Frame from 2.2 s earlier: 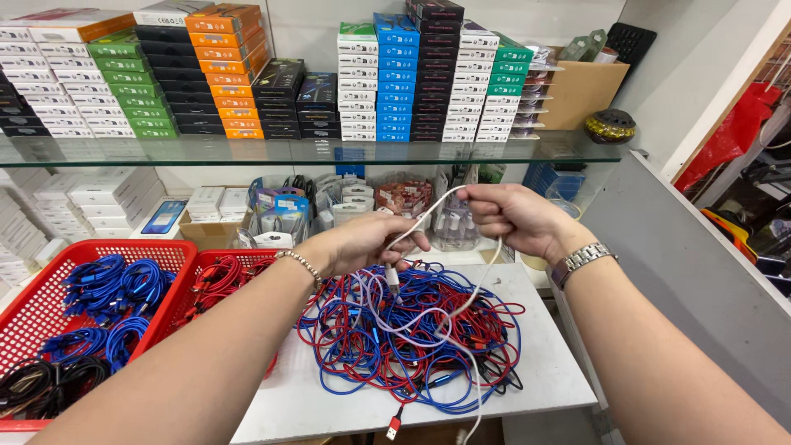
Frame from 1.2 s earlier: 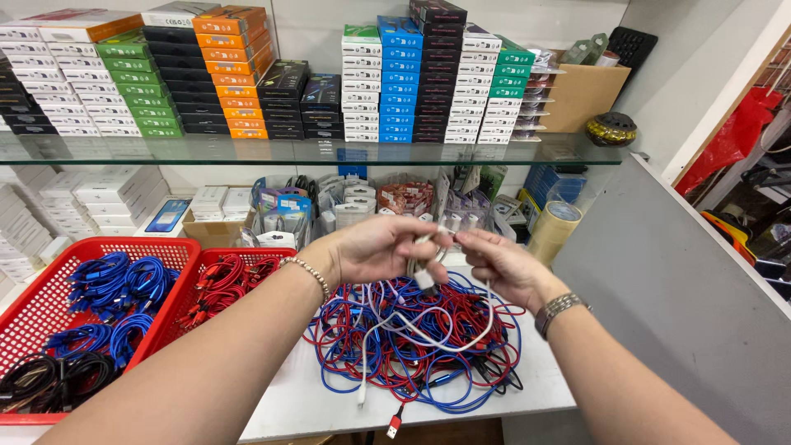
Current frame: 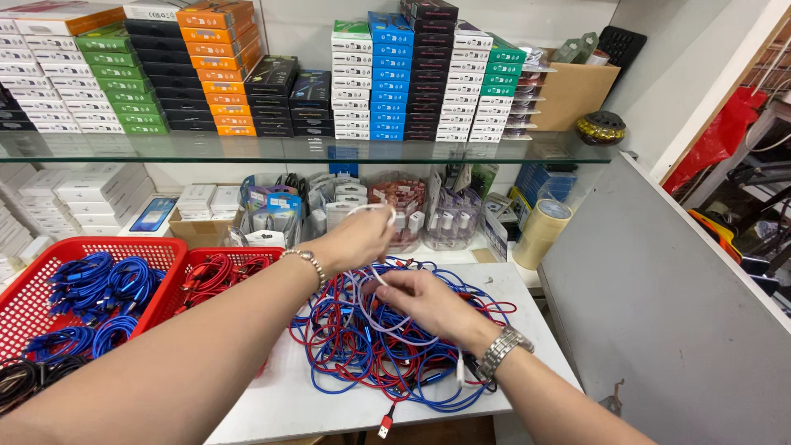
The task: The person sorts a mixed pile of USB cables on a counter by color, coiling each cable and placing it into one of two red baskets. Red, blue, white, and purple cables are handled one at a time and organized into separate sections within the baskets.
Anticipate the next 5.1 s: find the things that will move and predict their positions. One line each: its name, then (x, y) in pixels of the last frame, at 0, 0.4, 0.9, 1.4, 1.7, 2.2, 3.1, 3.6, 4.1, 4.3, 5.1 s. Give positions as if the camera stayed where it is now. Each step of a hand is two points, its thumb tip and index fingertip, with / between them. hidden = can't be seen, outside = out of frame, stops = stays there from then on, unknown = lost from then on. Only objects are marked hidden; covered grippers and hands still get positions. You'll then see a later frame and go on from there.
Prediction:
white USB cable: (386, 253) (407, 243) (400, 224) (416, 253) (421, 247) (445, 247) (434, 249) (329, 258) (129, 296) (78, 323) (59, 373)
left hand: (397, 221)/(388, 227) (405, 205)/(407, 231) (407, 214)/(395, 219) (430, 221)/(424, 241) (429, 210)/(428, 228) (442, 245)/(446, 237) (426, 243)/(432, 238) (324, 239)/(333, 246) (131, 276)/(128, 272) (57, 317)/(61, 310) (39, 365)/(27, 359)
right hand: (379, 291)/(368, 293) (447, 247)/(432, 250) (401, 248)/(394, 246) (434, 233)/(430, 238) (438, 222)/(436, 225) (455, 240)/(460, 237) (438, 246)/(439, 230) (363, 239)/(351, 246) (155, 277)/(153, 281) (96, 303)/(103, 299) (79, 329)/(81, 324)

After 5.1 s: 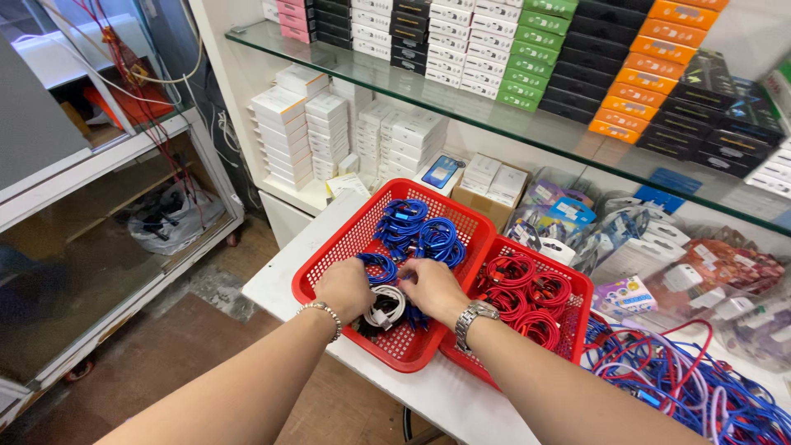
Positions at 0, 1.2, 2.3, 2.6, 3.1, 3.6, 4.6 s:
light purple USB cable: (667, 377) (667, 377) outside outside outside outside (779, 436)
left hand: (365, 294)/(358, 283) (676, 324)/(663, 322) (785, 418)/(768, 401) outside outside outside outside
right hand: (403, 282)/(402, 275) (689, 330)/(669, 334) outside outside outside outside outside

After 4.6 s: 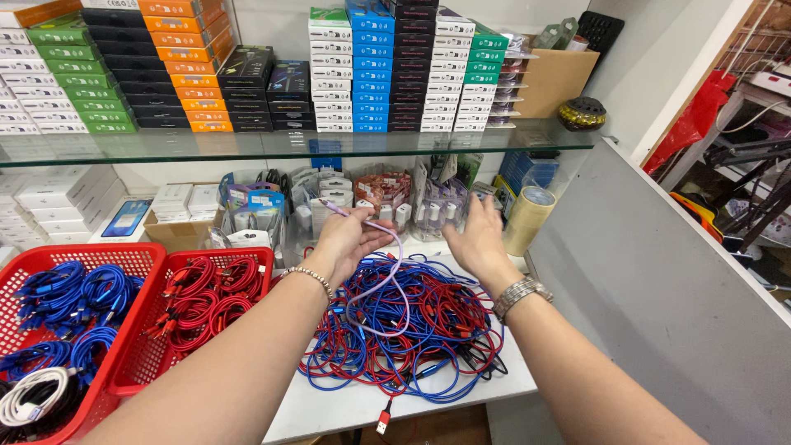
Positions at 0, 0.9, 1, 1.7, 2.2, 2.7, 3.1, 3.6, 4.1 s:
light purple USB cable: (389, 274) (367, 197) (347, 197) (368, 214) (372, 240) (309, 218) (360, 269) (333, 243) (326, 184)
left hand: (366, 209)/(373, 212) (335, 164)/(350, 170) (302, 141)/(319, 133) (336, 178)/(350, 183) (359, 225)/(366, 247) (315, 184)/(315, 171) (362, 234)/(369, 257) (340, 228)/(338, 238) (278, 151)/(287, 159)
right hand: (440, 232)/(471, 207) (404, 211)/(392, 223) (374, 240)/(362, 249) (400, 206)/(393, 217) (389, 237)/(389, 247) (343, 285)/(333, 291) (395, 232)/(393, 243) (351, 271)/(346, 270) (364, 219)/(353, 232)

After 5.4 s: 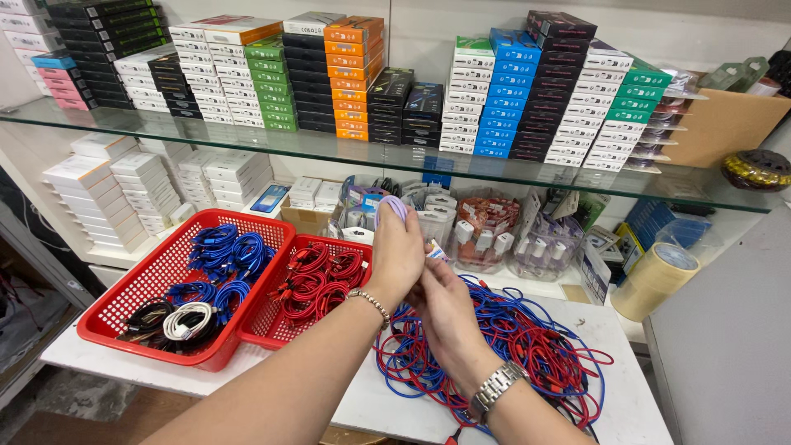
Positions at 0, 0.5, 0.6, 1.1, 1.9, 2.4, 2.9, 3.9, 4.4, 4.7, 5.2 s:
light purple USB cable: (394, 210) (427, 240) (434, 255) (445, 276) (433, 270) (448, 274) (438, 264) (377, 269) (210, 270) (132, 280) (141, 295)
left hand: (410, 212)/(404, 217) (438, 238)/(440, 255) (437, 245)/(444, 263) (416, 225)/(432, 253) (431, 242)/(444, 251) (451, 249)/(469, 236) (427, 264)/(423, 245) (363, 269)/(355, 256) (199, 266)/(195, 264) (126, 278)/(119, 277) (127, 295)/(126, 291)
right hand: (417, 265)/(409, 260) (436, 259)/(443, 235) (435, 262)/(433, 242) (434, 273)/(433, 269) (440, 270)/(436, 265) (454, 263)/(459, 239) (438, 271)/(444, 264) (392, 264)/(388, 258) (240, 268)/(245, 265) (169, 271)/(168, 267) (174, 284)/(171, 284)

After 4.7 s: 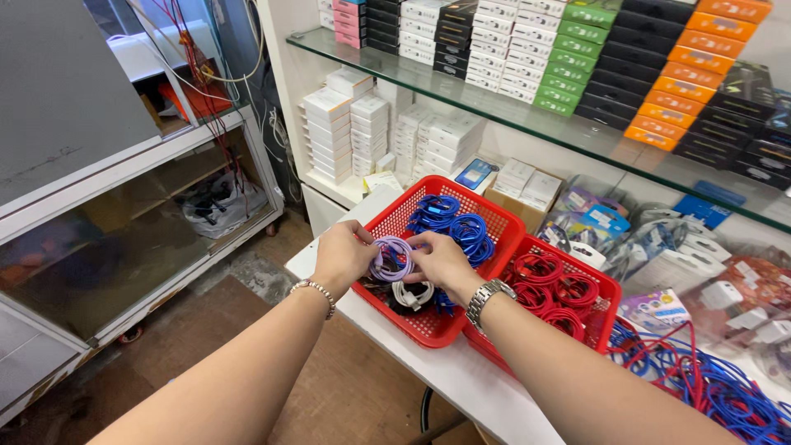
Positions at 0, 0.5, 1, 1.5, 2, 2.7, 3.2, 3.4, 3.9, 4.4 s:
light purple USB cable: (391, 258) (375, 266) (379, 273) (382, 281) (382, 281) hidden hidden hidden hidden hidden
left hand: (376, 249)/(369, 246) (356, 256)/(355, 252) (405, 230)/(401, 231) (593, 294)/(579, 291) outside/(775, 395) outside/(739, 441) outside outside outside outside
right hand: (408, 252)/(403, 246) (395, 260)/(390, 257) (428, 238)/(424, 231) (596, 302)/(584, 289) outside outside outside outside outside outside

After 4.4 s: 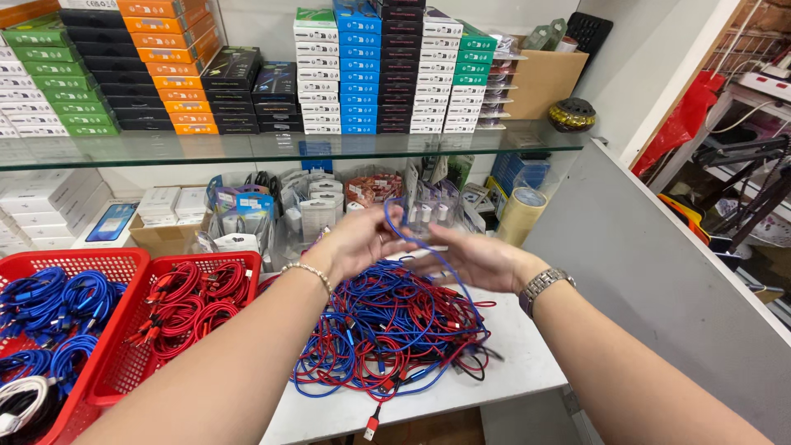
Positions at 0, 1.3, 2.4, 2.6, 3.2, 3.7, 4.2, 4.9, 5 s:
blue multi-head USB cable: (420, 245) (419, 237) (438, 234) (427, 240) (431, 197) (393, 226) (344, 215) (347, 222) (348, 222)
left hand: (388, 209)/(400, 215) (391, 246)/(402, 253) (403, 240)/(405, 248) (415, 227)/(415, 241) (388, 211)/(397, 235) (391, 210)/(403, 224) (274, 165)/(292, 183) (269, 172)/(288, 182) (312, 184)/(332, 197)
right hand: (435, 233)/(412, 251) (447, 227)/(432, 240) (458, 228)/(446, 245) (431, 232)/(424, 246) (483, 182)/(469, 191) (421, 228)/(401, 242) (427, 254)/(417, 253) (439, 262)/(428, 279) (435, 268)/(426, 278)

